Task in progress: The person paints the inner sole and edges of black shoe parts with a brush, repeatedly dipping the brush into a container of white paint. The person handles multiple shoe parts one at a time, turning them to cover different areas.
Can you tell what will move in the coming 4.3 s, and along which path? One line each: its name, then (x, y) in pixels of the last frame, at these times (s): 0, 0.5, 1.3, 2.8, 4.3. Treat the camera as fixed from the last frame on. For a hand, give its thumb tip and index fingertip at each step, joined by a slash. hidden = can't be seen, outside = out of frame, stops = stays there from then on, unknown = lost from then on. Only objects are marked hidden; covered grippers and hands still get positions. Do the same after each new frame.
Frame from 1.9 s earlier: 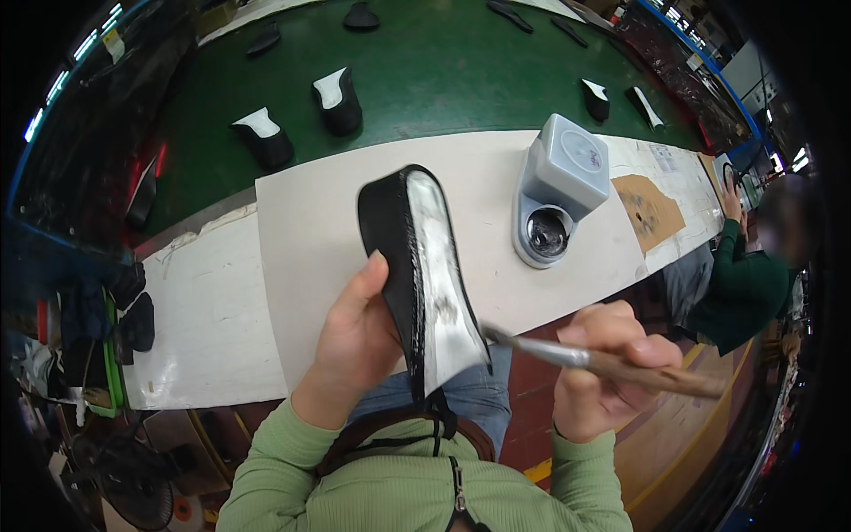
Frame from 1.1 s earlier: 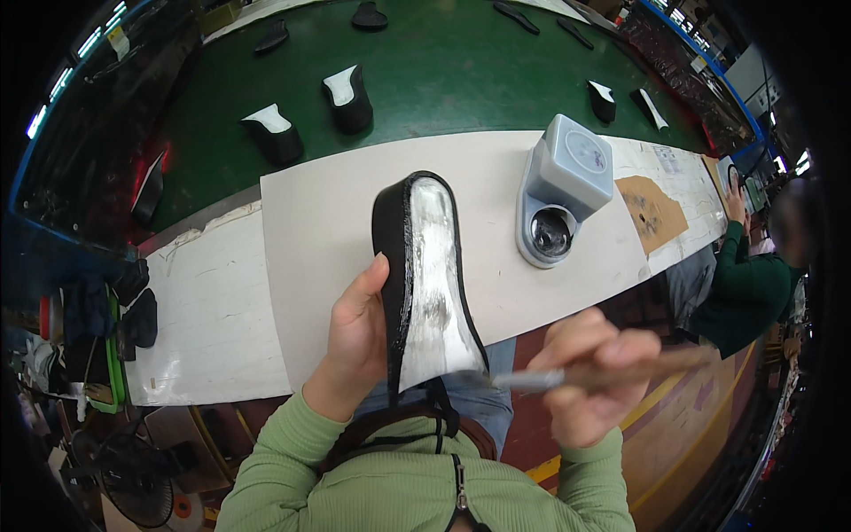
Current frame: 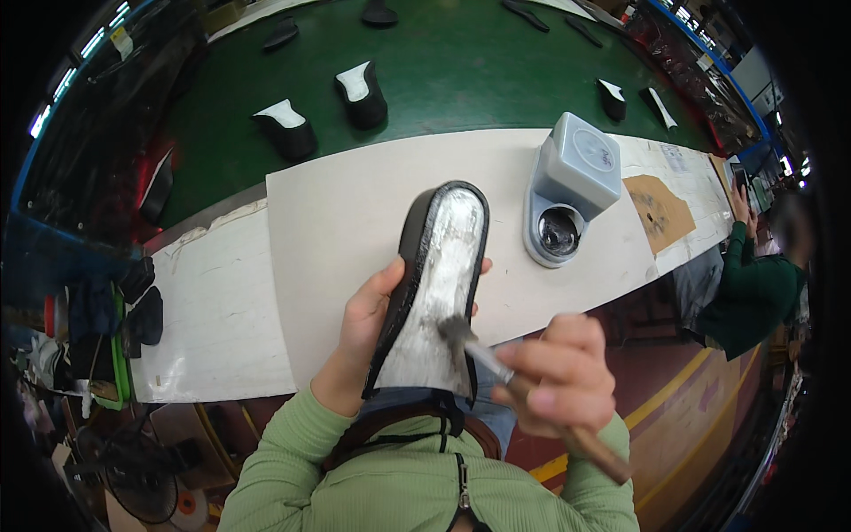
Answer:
wooden-handled brush: (535, 399) (545, 400) (651, 262) (631, 247) (608, 213)
black and white wedge heel: (433, 293) (423, 258) (487, 242) (526, 69) (526, 69)
black and white wedge heel: (286, 129) (286, 129) (286, 129) (286, 129) (341, 101)
left hand: (399, 257)/(466, 239) (402, 260)/(413, 210) (458, 273)/(435, 208) (471, 64)/(463, 76) (306, 127)/(332, 109)
right hand: (485, 387)/(522, 393) (497, 403)/(532, 382) (656, 263)/(667, 243) (645, 246)/(646, 232) (593, 220)/(615, 199)

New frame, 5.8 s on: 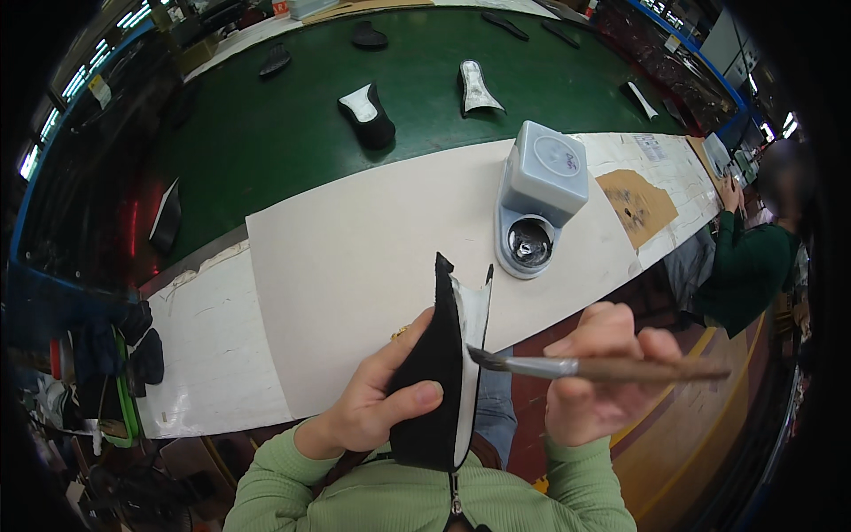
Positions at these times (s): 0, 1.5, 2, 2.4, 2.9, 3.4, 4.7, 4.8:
wooden-handled brush: (598, 368) (656, 328) (626, 278) (645, 339) (640, 340) (629, 350) (601, 371) (599, 374)
black and white wedge heel: (443, 372) (456, 393) (465, 396) (463, 385) (461, 381) (458, 384) hidden hidden
left hand: (436, 390)/(437, 303) (452, 419)/(475, 335) (450, 423)/(475, 337) (465, 412)/(476, 320) (463, 406)/(479, 316) (462, 406)/(474, 312) unknown
right hand: (530, 379)/(649, 322) (645, 349)/(724, 259) (633, 292)/(671, 214) (606, 361)/(739, 294) (577, 358)/(726, 290) (554, 362)/(709, 310) (523, 356)/(644, 349) (521, 358)/(641, 351)

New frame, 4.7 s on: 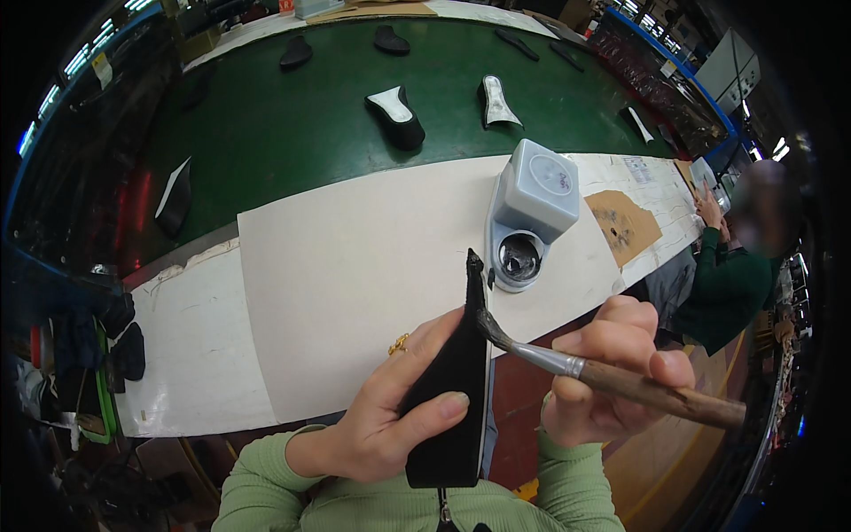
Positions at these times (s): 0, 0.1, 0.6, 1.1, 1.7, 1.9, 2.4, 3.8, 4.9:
wooden-handled brush: (605, 376) (604, 379) (596, 383) (597, 376) (555, 236) (550, 238) (546, 293) (588, 330) (582, 348)
black and white wedge heel: hidden hidden hidden (444, 371) (400, 349) (399, 346) (439, 360) hidden (432, 352)
right hand: (530, 364)/(645, 355) (528, 366)/(643, 357) (518, 372)/(633, 360) (537, 395)/(632, 332) (545, 247)/(568, 215) (540, 247)/(556, 219) (548, 299)/(559, 233) (547, 350)/(655, 278) (537, 369)/(633, 292)

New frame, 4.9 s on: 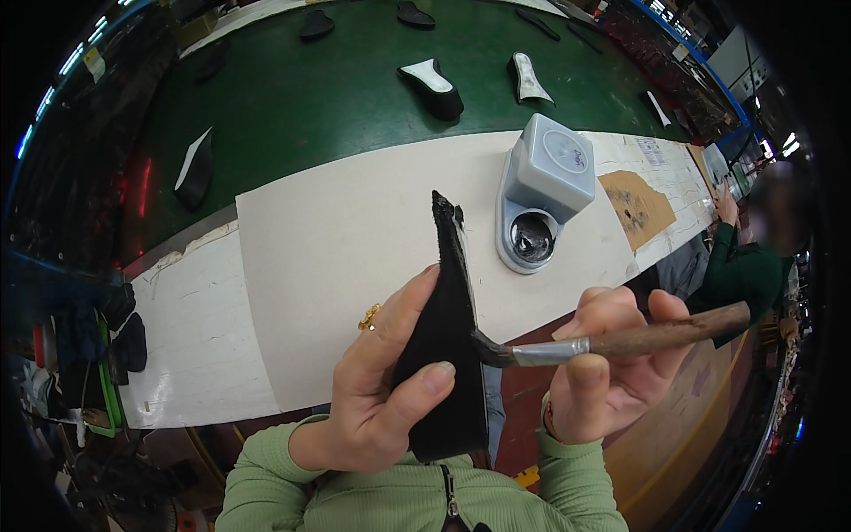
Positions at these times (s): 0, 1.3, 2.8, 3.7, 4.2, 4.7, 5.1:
wooden-handled brush: (609, 343) (600, 378) (576, 221) (550, 310) (604, 307) (598, 334) (597, 340)
black and white wedge heel: (445, 343) (426, 322) (373, 308) (435, 290) (436, 289) (423, 273) (417, 269)
left hand: (439, 373)/(434, 278) (424, 354)/(407, 255) (332, 306)/(383, 302) (415, 339)/(439, 283) (424, 360)/(440, 296) (432, 356)/(423, 270) (426, 348)/(423, 268)
right hand: (560, 365)/(663, 284) (530, 401)/(649, 324) (566, 226)/(586, 202) (553, 320)/(569, 244) (587, 321)/(651, 249) (564, 349)/(651, 276) (554, 358)/(648, 282)

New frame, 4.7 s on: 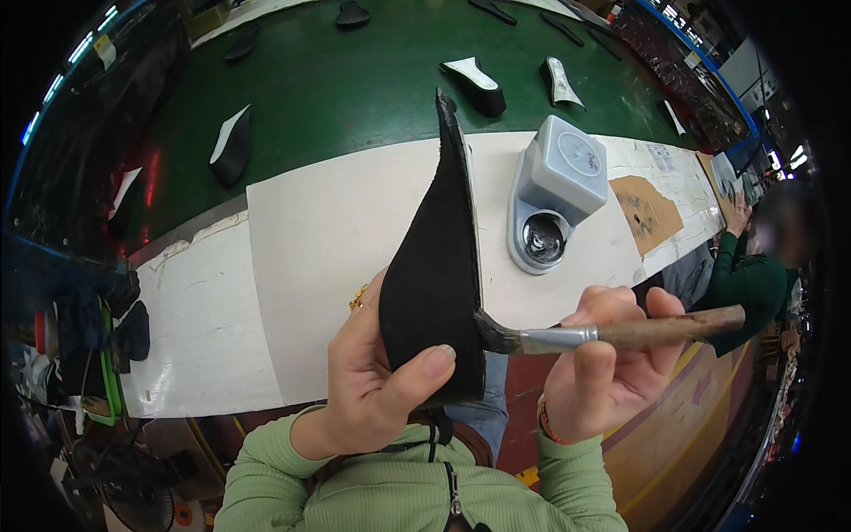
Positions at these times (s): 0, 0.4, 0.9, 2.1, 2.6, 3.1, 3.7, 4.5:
wooden-handled brush: (609, 335) (608, 341) (607, 352) (596, 389) (580, 410) (558, 426) (549, 411) (585, 240)
black and white wedge heel: (436, 269) (431, 264) (431, 262) (434, 296) (440, 324) (436, 345) (426, 349) (392, 330)
left hand: (443, 352)/(436, 266) (438, 343)/(436, 264) (439, 336)/(435, 261) (425, 308)/(448, 277) (427, 310)/(459, 319) (409, 315)/(458, 330) (397, 324)/(445, 340) (335, 314)/(378, 295)
right hand: (575, 349)/(661, 280) (565, 357)/(659, 285) (550, 373)/(653, 303) (520, 399)/(618, 353) (493, 420)/(580, 380) (484, 451)/(541, 404) (483, 414)/(514, 372) (560, 243)/(589, 216)

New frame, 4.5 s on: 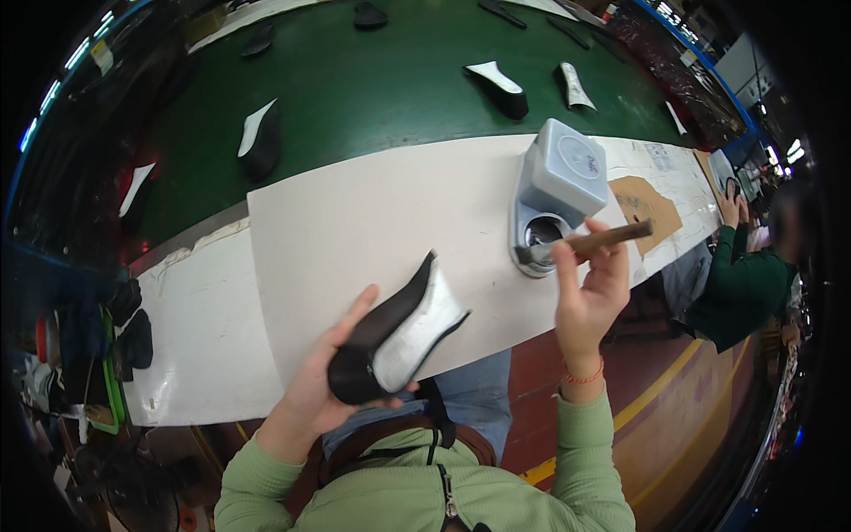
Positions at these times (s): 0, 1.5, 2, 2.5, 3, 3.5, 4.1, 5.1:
wooden-handled brush: (585, 243) (612, 320) (613, 345) (621, 352) (622, 360) (616, 363) (609, 374) (608, 390)
black and white wedge heel: (396, 335) (419, 342) (407, 333) (407, 333) (415, 335) (424, 341) stops
left hand: (340, 321)/(381, 301) (436, 404)/(401, 263) (442, 385)/(374, 261) (439, 385)/(372, 259) (440, 386)/(388, 262) (438, 381)/(407, 280) (433, 371)/(411, 281) (423, 354)/(410, 272)
right hand: (561, 247)/(589, 219) (596, 333)/(666, 263) (589, 371)/(679, 297) (579, 383)/(679, 302) (552, 382)/(671, 315) (537, 384)/(662, 323) (531, 391)/(643, 339) (531, 385)/(631, 365)

